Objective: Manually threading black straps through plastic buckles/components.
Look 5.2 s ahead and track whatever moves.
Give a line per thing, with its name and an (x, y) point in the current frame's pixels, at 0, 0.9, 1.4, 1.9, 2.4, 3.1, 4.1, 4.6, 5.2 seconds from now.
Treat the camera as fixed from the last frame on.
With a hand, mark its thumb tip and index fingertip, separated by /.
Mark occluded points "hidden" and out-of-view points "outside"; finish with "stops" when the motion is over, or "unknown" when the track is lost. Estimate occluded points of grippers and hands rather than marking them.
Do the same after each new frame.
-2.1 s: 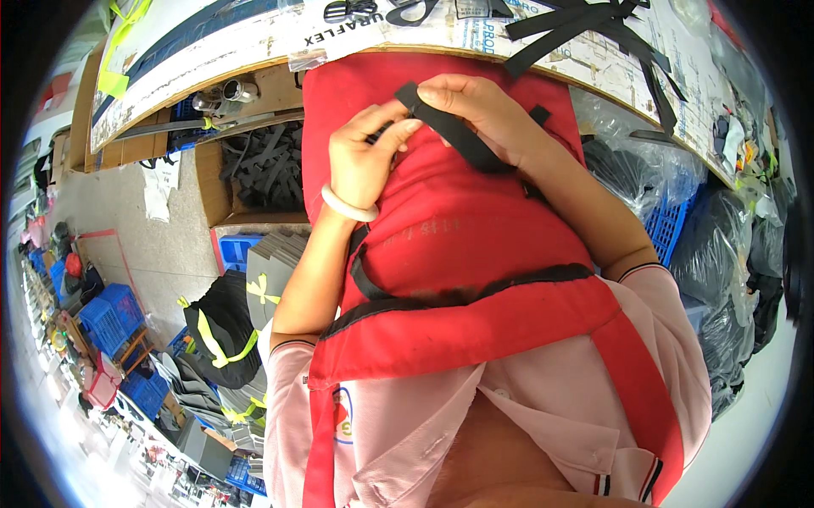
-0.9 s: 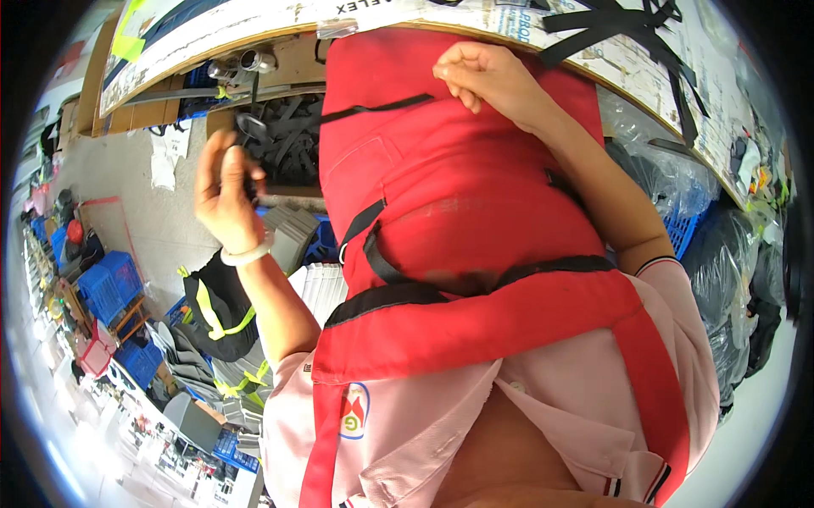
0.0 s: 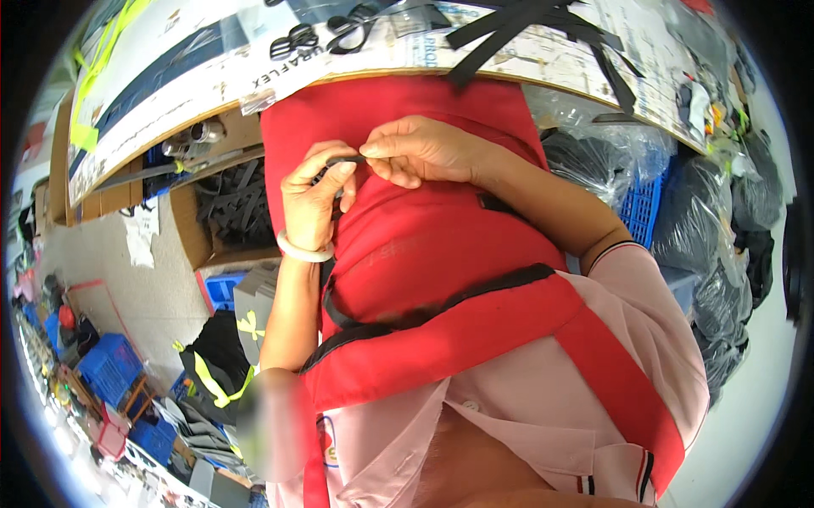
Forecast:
black webbing strap: hidden (451, 50) (409, 145) (417, 163) (413, 164) (410, 157) (358, 149) hidden hidden
black webbing strap: hidden hidden hidden hidden (481, 49) (481, 49) (481, 49) (483, 50) (367, 172)
black plastic buckle: (348, 159) (353, 137) (356, 131) (359, 128) (355, 129) (362, 126) (351, 151) hidden hidden
handful of black plastic buckles: (331, 199) (344, 187) (338, 175) (332, 163) (327, 166) (348, 182) (331, 197) (234, 241) (321, 195)
left hand: (351, 168)/(352, 148) (344, 140)/(358, 151) (358, 139)/(363, 139) (364, 144)/(360, 131) (359, 146)/(353, 134) (358, 148)/(365, 145) (338, 164)/(344, 153) (216, 215)/(216, 197) (324, 159)/(323, 149)
right hand: (376, 147)/(377, 159) (451, 68)/(453, 42) (390, 126)/(384, 122) (382, 133)/(388, 146) (378, 131)/(381, 141) (378, 125)/(365, 130) (363, 133)/(369, 146) (473, 69)/(467, 54) (350, 149)/(352, 157)

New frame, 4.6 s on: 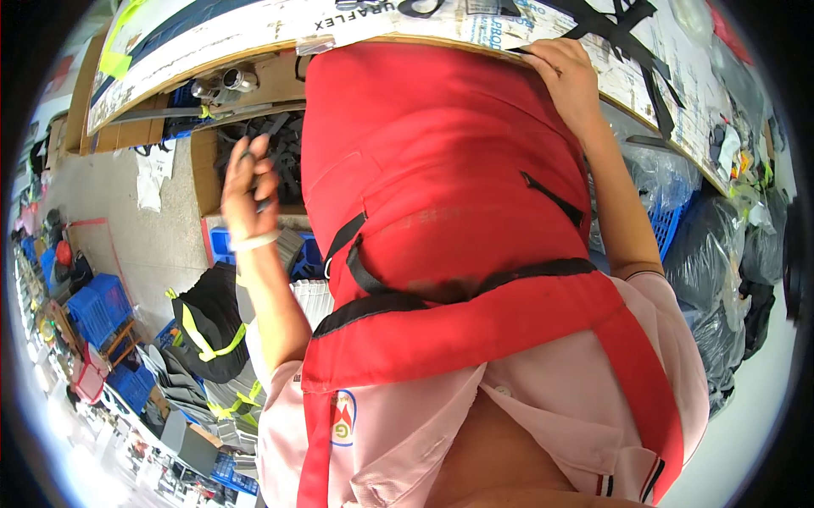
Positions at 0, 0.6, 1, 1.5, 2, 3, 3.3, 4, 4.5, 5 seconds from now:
black webbing strap: (547, 44) (424, 130) (428, 134) (428, 135) (416, 99) (404, 116) (394, 122) hidden hidden hidden
black webbing strap: hidden hidden hidden hidden hidden hidden hidden (609, 29) (457, 101) (440, 123)
black plastic buckle: hidden (358, 106) (386, 104) (379, 93) (391, 91) (395, 98) (393, 113) hidden hidden hidden
black plastic buckle: hidden hidden hidden hidden hidden hidden hidden hidden (396, 109) (391, 92)
handful of black plastic buckles: (256, 188) (360, 151) (356, 133) (349, 133) (368, 146) hidden hidden hidden (383, 142) hidden
left hand: (242, 157)/(245, 141) (371, 115)/(371, 106) (383, 121)/(383, 107) (385, 118)/(378, 104) (377, 101)/(385, 96) (387, 106)/(386, 94) (377, 122)/(380, 107) (290, 146)/(287, 116) (388, 97)/(413, 98) (400, 103)/(402, 102)
right hand: (529, 61)/(526, 46) (403, 108)/(403, 118) (406, 106)/(406, 118) (404, 86)/(395, 94) (411, 98)/(412, 92) (408, 101)/(418, 113) (403, 89)/(410, 107) (598, 40)/(600, 21) (448, 109)/(434, 89) (421, 93)/(416, 99)

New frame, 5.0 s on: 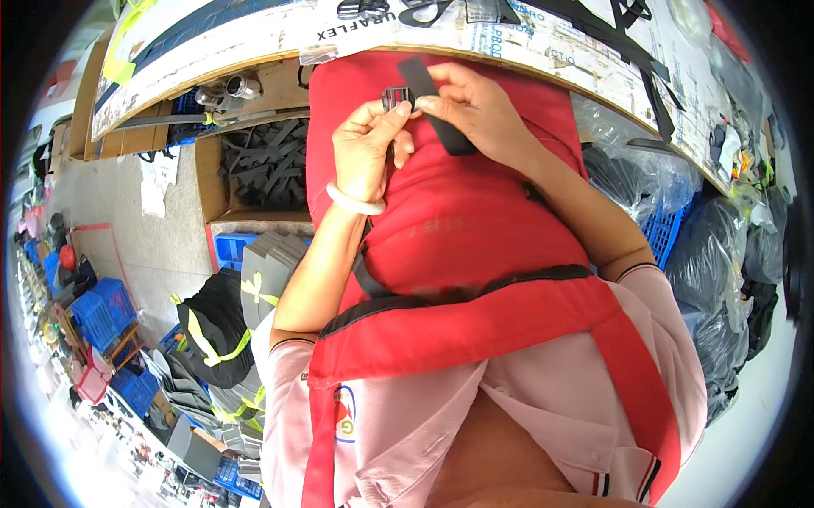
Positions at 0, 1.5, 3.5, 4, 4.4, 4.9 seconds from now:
black webbing strap: (445, 130) (423, 118) hidden hidden hidden hidden
black plastic buckle: hidden hidden (379, 121) (384, 101) (387, 106) (391, 111)
left hand: (406, 110)/(407, 109) (390, 102)/(398, 97) (370, 116)/(379, 110) (386, 120)/(384, 109) (386, 123)/(381, 110) (376, 109)/(391, 102)
right hand: (426, 100)/(421, 106) (429, 115)/(439, 125) (403, 106)/(403, 108) (406, 101)/(401, 113) (407, 98)/(395, 81) (404, 108)/(398, 106)

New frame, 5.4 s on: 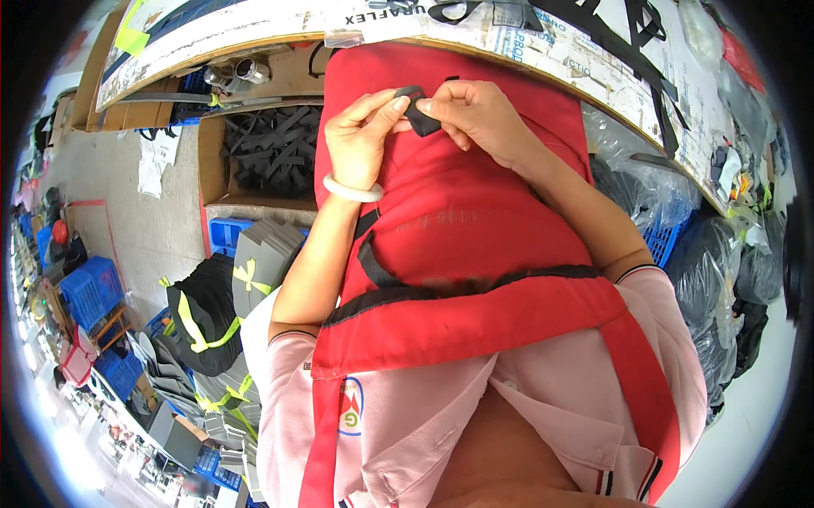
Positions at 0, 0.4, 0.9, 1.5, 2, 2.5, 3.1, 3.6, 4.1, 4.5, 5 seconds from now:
black plastic buckle: (410, 98) (422, 115) hidden hidden hidden hidden hidden hidden hidden hidden hidden
handful of black plastic buckles: hidden hidden outside outside outside outside (455, 85) (436, 146) (430, 120) (413, 132) (424, 134)
black plastic buckle: hidden hidden hidden hidden hidden hidden hidden (465, 106) (464, 116) (420, 99) (429, 106)
left hand: (405, 105)/(404, 92) (411, 123)/(412, 111) (244, 154)/(226, 131) (447, 20)/outside (510, 26)/outside outside (462, 41)/(468, 53) (441, 100)/(464, 111) (456, 114)/(463, 94) (409, 99)/(426, 105) (419, 100)/(438, 110)
right hand: (426, 106)/(439, 124) (427, 102)/(429, 123) (418, 118)/(420, 126) (433, 113)/(433, 117) (429, 114)/(431, 117) (433, 112)/(434, 115) (493, 50)/(482, 50) (479, 107)/(467, 97) (484, 102)/(470, 102) (551, 26)/(558, 11) (536, 13)/outside

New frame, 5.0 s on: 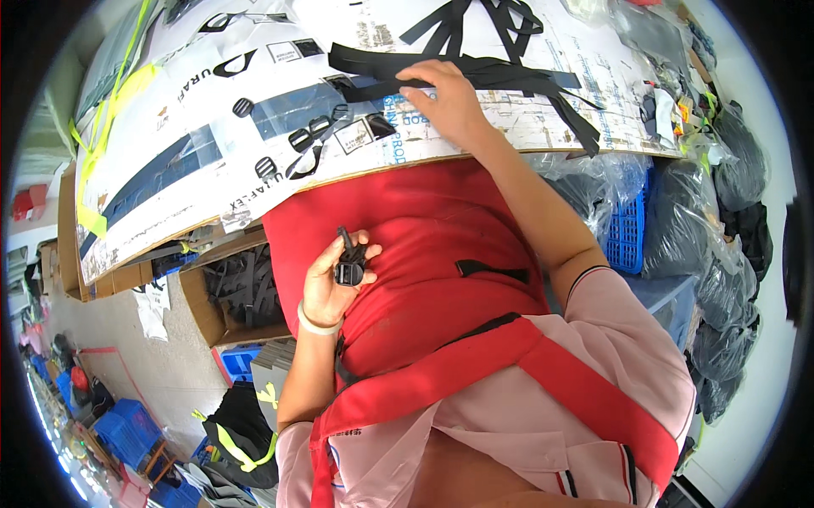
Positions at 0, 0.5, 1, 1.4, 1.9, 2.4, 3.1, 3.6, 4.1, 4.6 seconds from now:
black webbing strap: (394, 86) (378, 95) (353, 112) (389, 242) (392, 242) (391, 244) (356, 240) (339, 242) hidden hidden
black webbing strap: hidden hidden hidden hidden hidden hidden hidden hidden (477, 74) (411, 95)
handful of black plastic buckles: (350, 269) (338, 267) (338, 263) (317, 250) (327, 258) (332, 270) (330, 262) (321, 293) (242, 335) (296, 298)
black plastic buckle: (346, 240) (338, 226) (338, 222) (336, 216) (340, 223) (334, 223) (334, 226) (334, 260) hidden hidden
left hand: (336, 239)/(355, 240) (330, 230)/(342, 239) (333, 229)/(346, 229) (338, 232)/(339, 222) (342, 238)/(336, 229) (321, 229)/(338, 230) (327, 231)/(330, 220) (316, 267)/(322, 257) (227, 322)/(222, 304) (290, 271)/(291, 258)
right hand: (402, 97)/(399, 80) (370, 98)/(365, 86) (357, 128)/(357, 119) (356, 224)/(361, 236) (349, 216)/(351, 228) (350, 218)/(343, 221) (357, 239)/(377, 243) (344, 221)/(354, 233) (486, 85)/(490, 67) (396, 109)/(396, 88)

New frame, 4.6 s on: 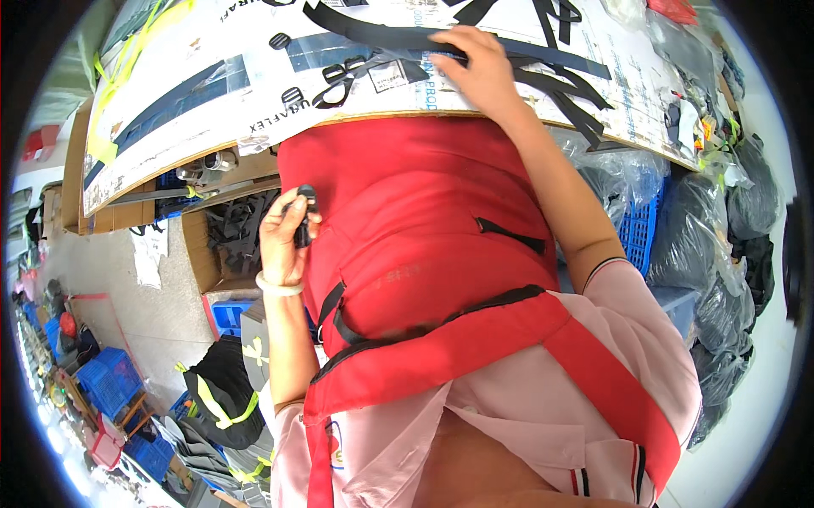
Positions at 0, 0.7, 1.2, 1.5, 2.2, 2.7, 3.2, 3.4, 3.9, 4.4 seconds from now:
black webbing strap: (452, 50) (342, 175) (380, 191) (384, 192) (386, 195) (378, 196) (351, 160) (350, 152) (271, 216) hidden
handful of black plastic buckles: (301, 232) (328, 220) (328, 206) (313, 199) (321, 201) (335, 217) (317, 200) (277, 233) (212, 297) (309, 229)
black plastic buckle: (307, 199) (316, 193) (329, 165) (337, 167) (342, 169) (341, 181) (342, 174) (342, 178) hidden hidden
left hand: (301, 202)/(303, 190) (334, 185)/(332, 181) (339, 180)/(339, 169) (340, 181)/(335, 176) (343, 186)/(335, 176) (328, 181)/(340, 176) (335, 181)/(337, 170) (333, 187)/(334, 174) (197, 274)/(191, 262) (307, 195)/(310, 192)
right hand: (435, 60)/(438, 41) (348, 170)/(327, 155) (348, 164)/(345, 172) (353, 169)/(356, 178) (349, 159)/(347, 162) (350, 171)/(344, 172) (353, 180)/(356, 170) (353, 173)/(356, 180) (428, 81)/(427, 80) (347, 11)/(354, 6)

